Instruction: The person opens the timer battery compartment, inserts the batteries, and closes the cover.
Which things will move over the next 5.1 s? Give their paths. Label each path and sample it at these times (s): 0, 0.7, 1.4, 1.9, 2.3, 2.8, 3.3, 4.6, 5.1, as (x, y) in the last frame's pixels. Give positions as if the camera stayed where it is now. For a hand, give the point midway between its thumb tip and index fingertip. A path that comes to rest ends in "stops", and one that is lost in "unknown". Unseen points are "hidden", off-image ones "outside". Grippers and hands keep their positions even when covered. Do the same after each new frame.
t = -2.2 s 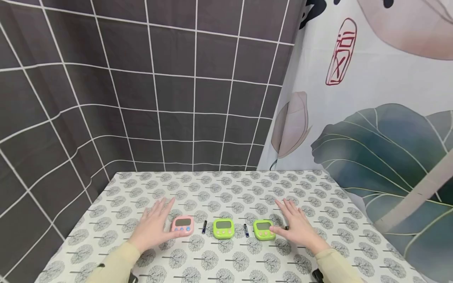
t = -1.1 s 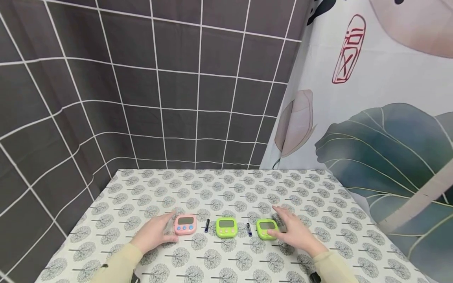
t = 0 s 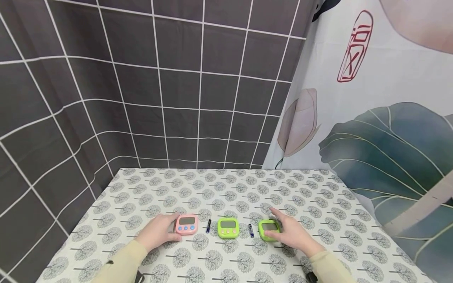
right hand: (270, 220) (265, 222) (259, 224) (255, 224) (252, 224) (245, 224) (239, 225) (227, 227) (224, 228)

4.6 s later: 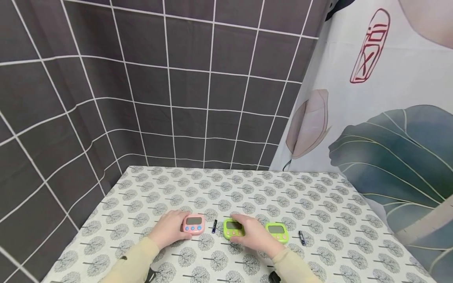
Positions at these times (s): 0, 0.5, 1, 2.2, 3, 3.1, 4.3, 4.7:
right hand: (233, 228) (230, 229) (227, 229) (219, 228) (209, 229) (207, 230) stops

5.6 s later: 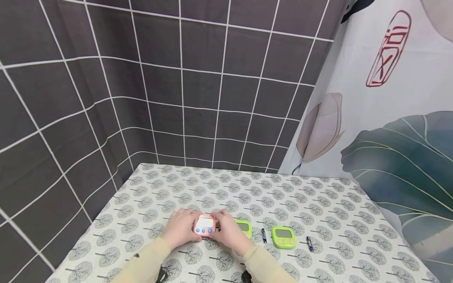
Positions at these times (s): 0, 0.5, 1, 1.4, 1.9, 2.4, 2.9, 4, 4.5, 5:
pink digital timer: (205, 226) (208, 223) (210, 222) (211, 220) (212, 219) (211, 221) (210, 220) (209, 223) (210, 221) (210, 219)
left hand: (204, 228) (208, 223) (210, 222) (211, 220) (211, 223) (209, 220) (207, 221) (209, 222) (209, 220) (210, 214)
right hand: (212, 226) (216, 221) (219, 219) (220, 218) (221, 217) (219, 218) (217, 220) (211, 227) stops

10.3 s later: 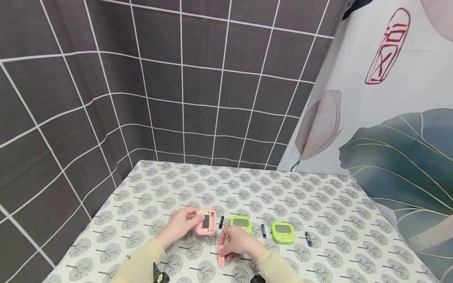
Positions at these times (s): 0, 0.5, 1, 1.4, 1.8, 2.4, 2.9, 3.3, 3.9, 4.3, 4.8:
right hand: (222, 254) (222, 253) (221, 235) (223, 226) (223, 227) (223, 228) (223, 221) (222, 221) (217, 225) stops

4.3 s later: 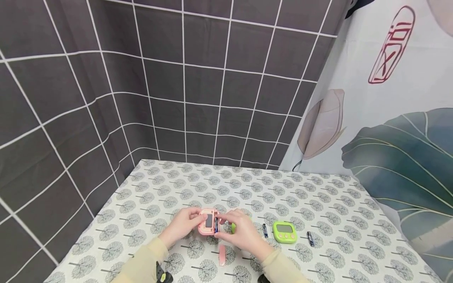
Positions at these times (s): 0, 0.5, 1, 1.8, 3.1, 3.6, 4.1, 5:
right hand: (218, 227) (217, 227) (218, 220) (217, 225) (218, 225) (219, 222) (220, 229) (223, 253)

